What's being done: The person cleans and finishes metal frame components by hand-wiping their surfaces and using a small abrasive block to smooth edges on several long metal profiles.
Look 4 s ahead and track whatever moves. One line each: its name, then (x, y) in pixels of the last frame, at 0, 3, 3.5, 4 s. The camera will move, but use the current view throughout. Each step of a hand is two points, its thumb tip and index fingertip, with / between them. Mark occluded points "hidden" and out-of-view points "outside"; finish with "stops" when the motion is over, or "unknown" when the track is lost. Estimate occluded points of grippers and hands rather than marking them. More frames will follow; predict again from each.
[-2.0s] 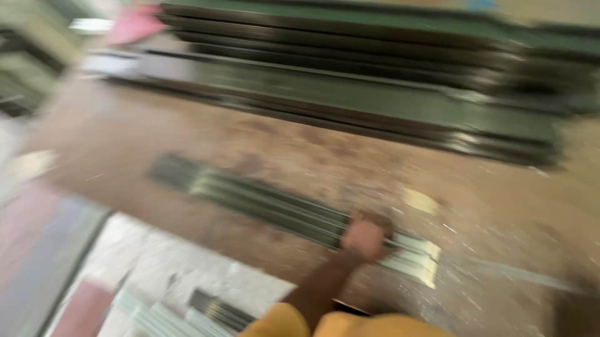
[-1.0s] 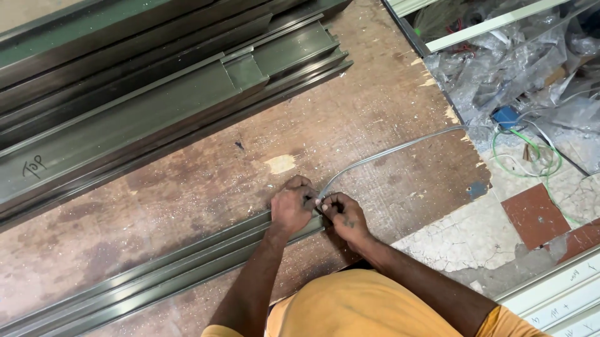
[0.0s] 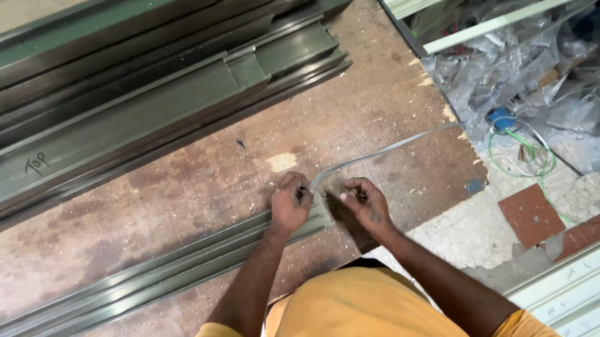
short dark ribbed metal profile: (141, 285) (185, 264) (190, 260) (215, 242)
long grey seal strip: (386, 149) (376, 183) (388, 186) (402, 190)
small metal blade: (349, 192) (398, 172) hidden hidden
left hand: (311, 195)/(309, 190) (284, 242)/(276, 235) (290, 241)/(282, 237) (308, 233)/(293, 225)
right hand: (340, 202)/(341, 192) (399, 178)/(389, 162) unknown

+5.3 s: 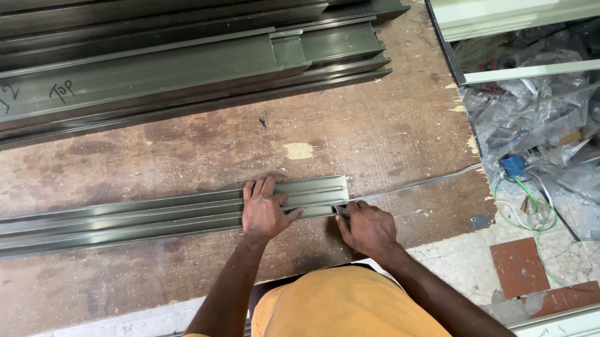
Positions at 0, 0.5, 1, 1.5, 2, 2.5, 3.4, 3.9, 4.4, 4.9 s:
short dark ribbed metal profile: (155, 220) (157, 219) (158, 221) (158, 218) (192, 222) (167, 224) (163, 231) (68, 191) (67, 321) outside
long grey seal strip: (417, 184) (419, 187) (422, 187) (424, 182) (377, 192) (416, 179) (414, 162) (478, 163) hidden hidden
small metal blade: (341, 210) (341, 210) (347, 207) (378, 198) (376, 209) (354, 211) (358, 203) (377, 177) (339, 191) (306, 202)
left hand: (302, 213)/(285, 206) (303, 214)/(285, 207) (302, 214)/(285, 207) (299, 214)/(286, 204) (342, 211)/(342, 204) (351, 213)/(354, 206) (337, 197)/(337, 192) (220, 208)/(173, 200) outside outside
right hand: (339, 217)/(352, 206) (338, 215)/(352, 210) (347, 212)/(358, 210) (369, 203)/(375, 195) (371, 212)/(375, 210) (359, 217)/(361, 209) (354, 214)/(354, 209) (364, 178)/(365, 180) (346, 175)/(350, 172) (303, 211)/(307, 208)

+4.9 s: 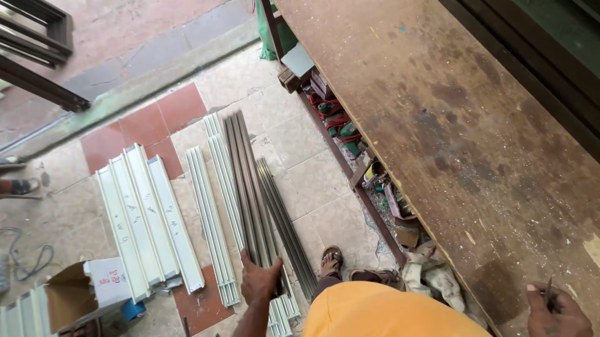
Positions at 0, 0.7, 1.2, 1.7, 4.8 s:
short dark ribbed metal profile: (250, 197) (252, 227) (297, 214) hidden hidden
small metal blade: (547, 292) outside outside outside outside
left hand: (281, 259)/(241, 247) (270, 283)/(238, 282) (334, 286)/(322, 276) (406, 295)/(403, 295) unknown
right hand: (533, 291)/(537, 293) outside outside outside outside

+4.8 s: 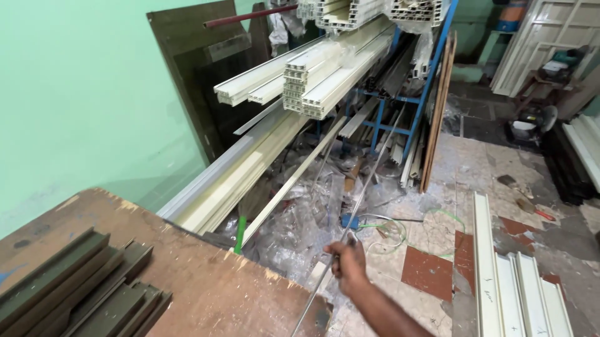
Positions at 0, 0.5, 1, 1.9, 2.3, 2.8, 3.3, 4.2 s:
dark metal profile marked 'Top': (108, 318) (108, 318) (108, 318) (108, 318) outside outside outside outside
long grey seal strip: (342, 239) (319, 252) (276, 313) outside outside outside outside outside
small metal blade: (352, 240) hidden hidden hidden hidden outside outside outside
right hand: (330, 249)/(340, 242) (327, 247)/(323, 251) (299, 296)/(281, 277) outside outside outside outside outside

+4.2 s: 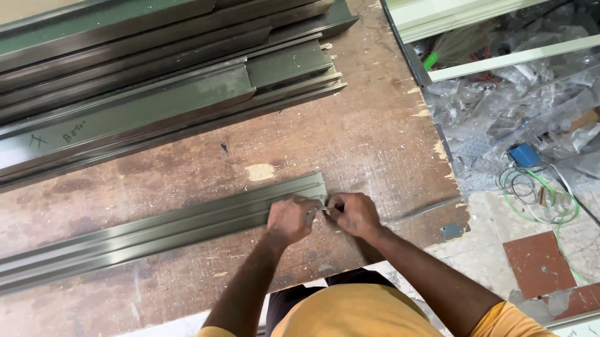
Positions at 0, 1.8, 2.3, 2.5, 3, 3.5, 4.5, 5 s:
dark metal profile marked 'Top': (155, 236) (155, 227) (155, 224) (153, 224) (110, 237) (132, 246) (133, 249) (119, 249)
long grey seal strip: (408, 216) hidden hidden hidden (362, 200) (355, 182) (361, 177) (363, 198)
small metal blade: (328, 204) hidden hidden hidden hidden (285, 224) (275, 238) (286, 212)
left hand: (315, 213)/(319, 206) (209, 243)/(212, 238) (213, 246)/(215, 241) (210, 250)/(215, 241) (245, 232)/(247, 221) (276, 218)/(277, 215) (277, 210)/(278, 206) (261, 219)/(260, 212)

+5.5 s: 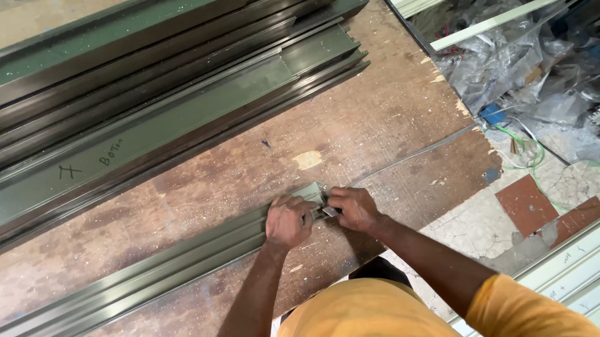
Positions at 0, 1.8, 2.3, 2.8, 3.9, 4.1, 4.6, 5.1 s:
dark metal profile marked 'Top': (164, 271) (215, 308) stops
long grey seal strip: (408, 158) (396, 301) stops
small metal blade: (329, 210) hidden hidden hidden (244, 305) (244, 294) (242, 280) (250, 301)
grey abrasive block: hidden outside outside outside (264, 297) (272, 299) (266, 294) (234, 313)
left hand: (308, 211)/(314, 205) outside outside outside (230, 286)/(262, 264) (234, 285)/(259, 262) (234, 284)/(262, 263) (189, 319)/(220, 253)

